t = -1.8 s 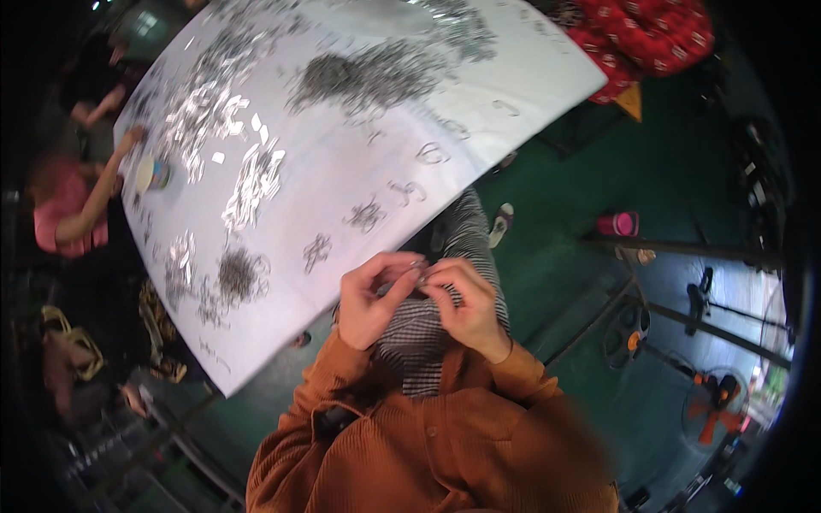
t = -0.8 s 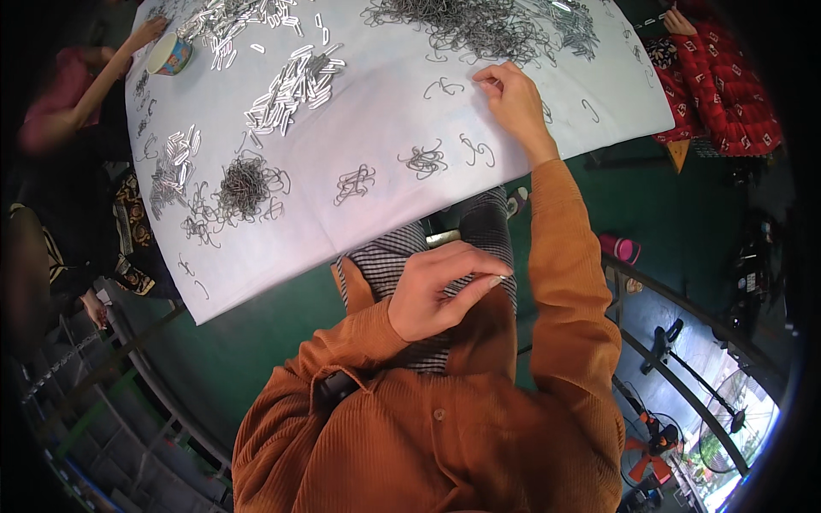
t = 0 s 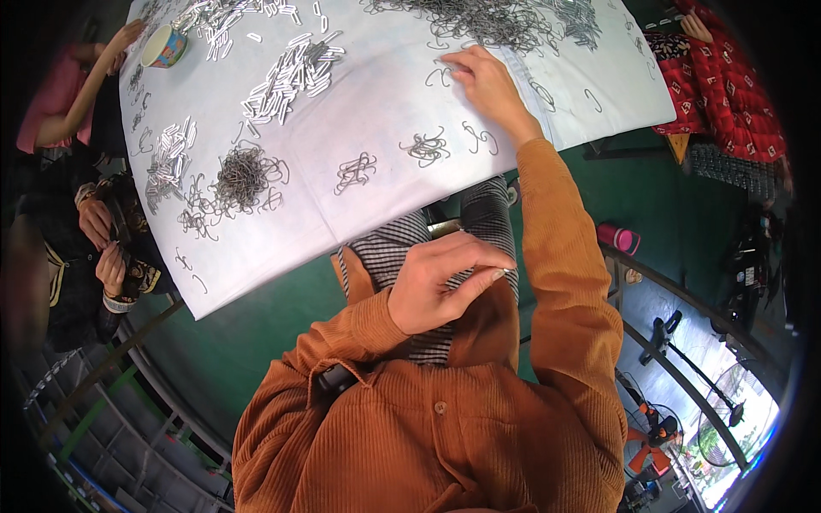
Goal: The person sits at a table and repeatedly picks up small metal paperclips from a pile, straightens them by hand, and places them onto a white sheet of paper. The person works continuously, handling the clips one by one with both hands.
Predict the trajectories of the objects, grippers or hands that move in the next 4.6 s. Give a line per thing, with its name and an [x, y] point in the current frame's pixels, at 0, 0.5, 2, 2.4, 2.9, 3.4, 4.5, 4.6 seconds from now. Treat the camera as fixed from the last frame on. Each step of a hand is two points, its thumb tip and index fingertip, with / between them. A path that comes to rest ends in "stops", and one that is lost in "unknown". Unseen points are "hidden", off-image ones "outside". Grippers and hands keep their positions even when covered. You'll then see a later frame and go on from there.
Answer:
metal link chain: [503, 271] [508, 271] [495, 244] [489, 225] [483, 219] [490, 218] [490, 232] [488, 231]
dark wire hook: [443, 67] [436, 66] [475, 97] [521, 226] hidden hidden hidden hidden
flat silver link: hidden hidden hidden hidden hidden [290, 107] [484, 230] [483, 230]
left hand: [495, 274]/[507, 264] [495, 275]/[508, 266] [485, 249]/[494, 239] [482, 235]/[482, 208] [464, 217]/[471, 192] [280, 115]/[277, 105] [485, 235]/[489, 223] [485, 237]/[490, 225]
right hand: [458, 73]/[447, 62] [440, 71]/[438, 60] [485, 102]/[476, 92] [509, 229]/[511, 225] [508, 229]/[514, 228] [511, 222]/[515, 224] [512, 215]/[513, 201] [514, 205]/[513, 187]

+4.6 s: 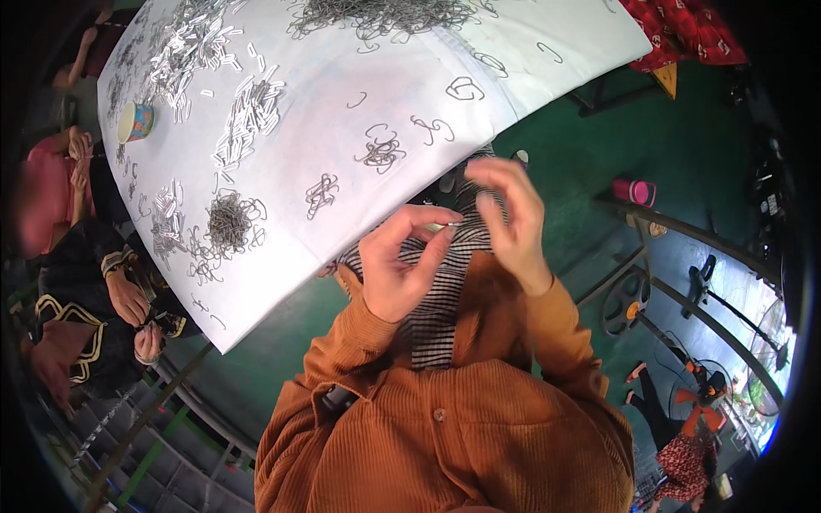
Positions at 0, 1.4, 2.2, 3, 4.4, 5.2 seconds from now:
metal link chain: [449, 224] [467, 258] [469, 243] [447, 208] [438, 222] [450, 208]
dark wire hook: hidden hidden [425, 79] [453, 204] hidden hidden
flat silver link: hidden hidden hidden hidden [288, 127] [447, 194]
left hand: [448, 231]/[448, 217] [458, 261]/[463, 252] [460, 249]/[465, 238] [448, 220]/[434, 187] [291, 135]/[286, 128] [445, 204]/[446, 188]
right hand: [474, 190]/[467, 172] [428, 24]/[421, 13] [435, 78]/[435, 73] [460, 211]/[465, 206] [450, 230]/[453, 228] [457, 217]/[463, 214]

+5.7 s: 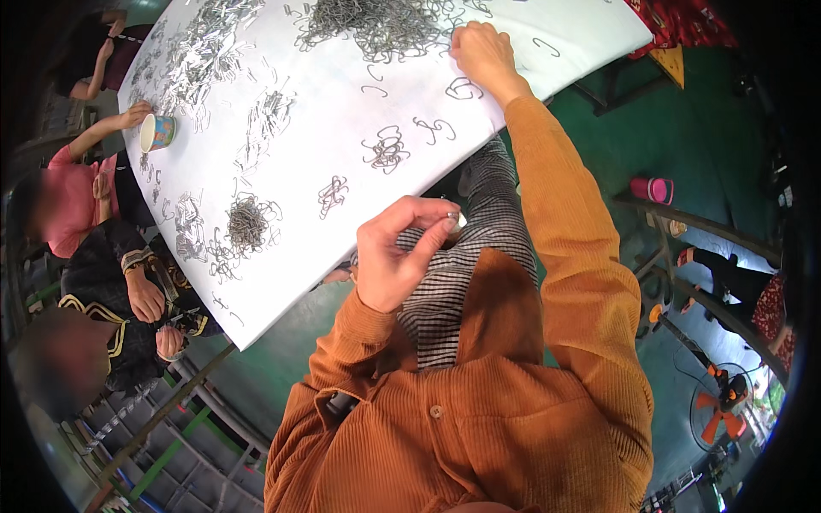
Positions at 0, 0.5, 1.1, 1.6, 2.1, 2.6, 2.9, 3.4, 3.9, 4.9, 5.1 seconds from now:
metal link chain: [453, 218] [452, 222] [451, 208] [452, 205] [449, 211] [449, 216] [439, 220] [425, 216] [427, 224] [435, 218] [442, 225]
dark wire hook: [453, 49] [450, 62] [479, 216] [462, 204] hidden hidden hidden hidden hidden hidden hidden
flat silver link: hidden hidden hidden hidden hidden hidden hidden [259, 146] [288, 172] [431, 214] hidden
left hand: [447, 225]/[447, 213] [447, 227]/[448, 216] [449, 213]/[449, 198] [445, 210]/[445, 194] [301, 177]/[301, 163] [255, 149]/[253, 143] [261, 144]/[262, 136] [263, 151]/[256, 145] [292, 176]/[294, 163] [428, 221]/[428, 204] [434, 232]/[437, 219]
right hand: [460, 50]/[459, 51] [463, 74]/[454, 69] [486, 213]/[482, 213] [468, 206]/[469, 200] [469, 216]/[471, 214] [461, 223]/[463, 217] [454, 226]/[454, 221] [441, 232]/[440, 228] [441, 233]/[441, 228] [449, 220]/[450, 216] [466, 181]/[461, 172]

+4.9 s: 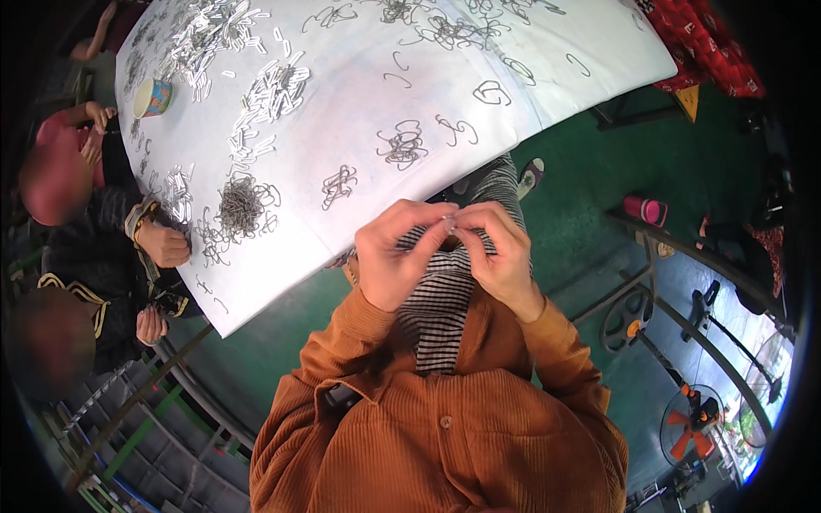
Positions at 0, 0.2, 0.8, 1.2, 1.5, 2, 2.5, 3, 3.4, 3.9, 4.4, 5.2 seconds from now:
metal link chain: [450, 223] [459, 233] [464, 243] [469, 242] [469, 246] [459, 257] [462, 253] [460, 245] [457, 232] [455, 220] [462, 224] [463, 206]
dark wire hook: [398, 80] [398, 80] [398, 80] [510, 68] [527, 105] [498, 102] [560, 99] [553, 90] stops
dark wire hook: [399, 60] [399, 60] [399, 60] [399, 60] [399, 60] [399, 60] [399, 60] [395, 59] [410, 96] [474, 219] [461, 219] hidden
left hand: [443, 226]/[445, 208] [449, 239]/[455, 226] [455, 248]/[462, 234] [459, 245]/[468, 232] [458, 249]/[467, 235] [450, 260]/[459, 246] [452, 255]/[460, 242] [451, 247]/[459, 235] [448, 236]/[455, 222] [450, 225]/[451, 205] [452, 230]/[452, 216] [269, 145]/[266, 142]
right hand: [463, 227]/[465, 223] [487, 190]/[483, 180] [417, 88]/[420, 80] [527, 84]/[523, 71] [535, 111]/[537, 107] [508, 100]/[510, 98] [563, 100]/[568, 101] [404, 65]/[407, 64] [429, 99]/[424, 95] [478, 220]/[475, 215] [467, 220]/[472, 217] [470, 208]/[475, 207]

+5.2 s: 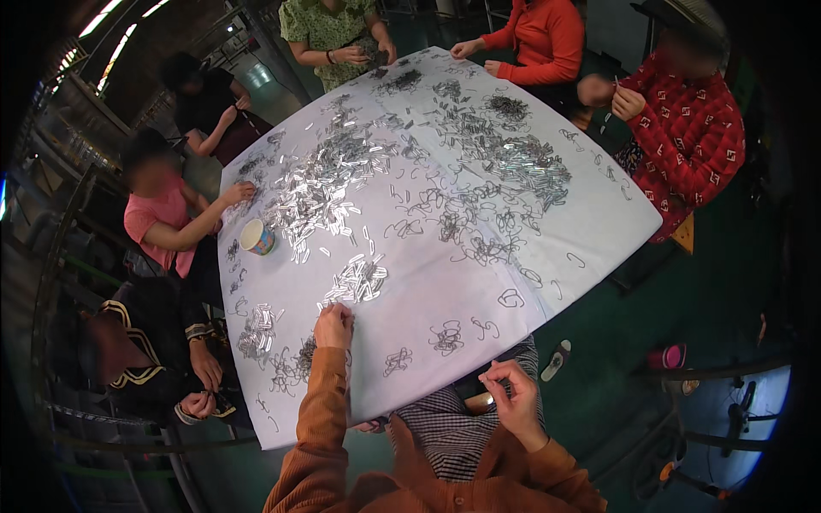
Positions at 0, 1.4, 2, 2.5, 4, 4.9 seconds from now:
metal link chain: [485, 380] [470, 383] [475, 394] [484, 388] [477, 377] [479, 376]
flat silver link: [344, 308] [467, 379] hidden hidden hidden hidden
flat silver link: hidden hidden hidden hidden [346, 317] [477, 368]
left hand: [350, 317]/[348, 314] [463, 386]/[466, 377] [472, 398]/[477, 389] [479, 393]/[485, 382] [348, 324]/[351, 317] [473, 376]/[475, 365]
right hand: [489, 381]/[493, 380] [482, 386]/[485, 379] [509, 252]/[507, 249] [510, 259]/[506, 256] [492, 389]/[494, 386] [485, 385]/[488, 380]

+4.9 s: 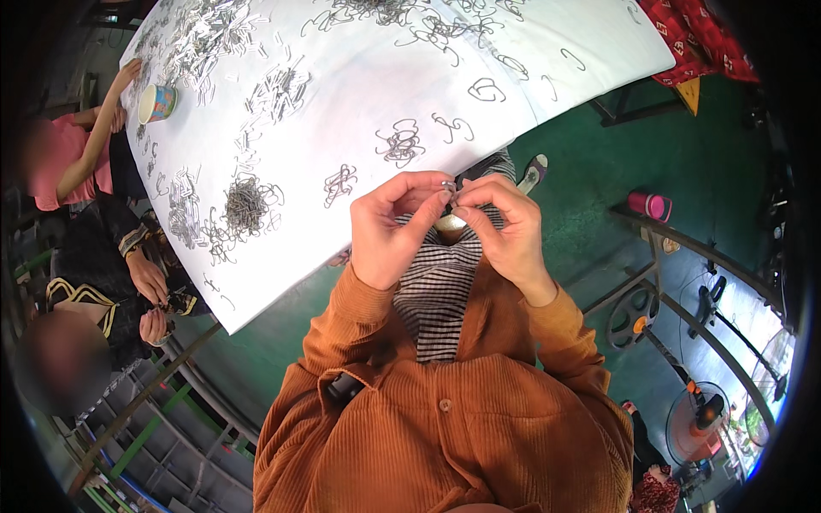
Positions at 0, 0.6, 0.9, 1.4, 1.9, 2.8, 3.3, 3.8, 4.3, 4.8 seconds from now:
metal link chain: [452, 196] [454, 205] [455, 201] [466, 195] [448, 206] [463, 204] [458, 191] [476, 222] [471, 227] [485, 232]
dark wire hook: hidden [442, 53] [466, 139] [470, 190] hidden hidden hidden hidden hidden hidden
flat silver link: hidden hidden hidden hidden [235, 156] [407, 155] [456, 183] hidden hidden hidden
dark wire hook: hidden hidden hidden hidden hidden hidden hidden [454, 28] [428, 48] [421, 60]
left hand: [443, 197]/[444, 180] [448, 210]/[451, 198] [453, 210]/[454, 196] [456, 207]/[460, 191] [239, 154]/[235, 148] [392, 162]/[392, 143] [453, 194]/[454, 181] [464, 228]/[470, 216] [467, 233]/[472, 220] [477, 238]/[482, 226]
right hand: [461, 210]/[465, 203] [450, 50]/[452, 50] [475, 137]/[470, 131] [475, 199]/[476, 195] [466, 209]/[473, 209] [470, 208]/[476, 207] [465, 206]/[471, 200] [458, 29]/[460, 28] [448, 41]/[439, 32] [432, 59]/[431, 54]

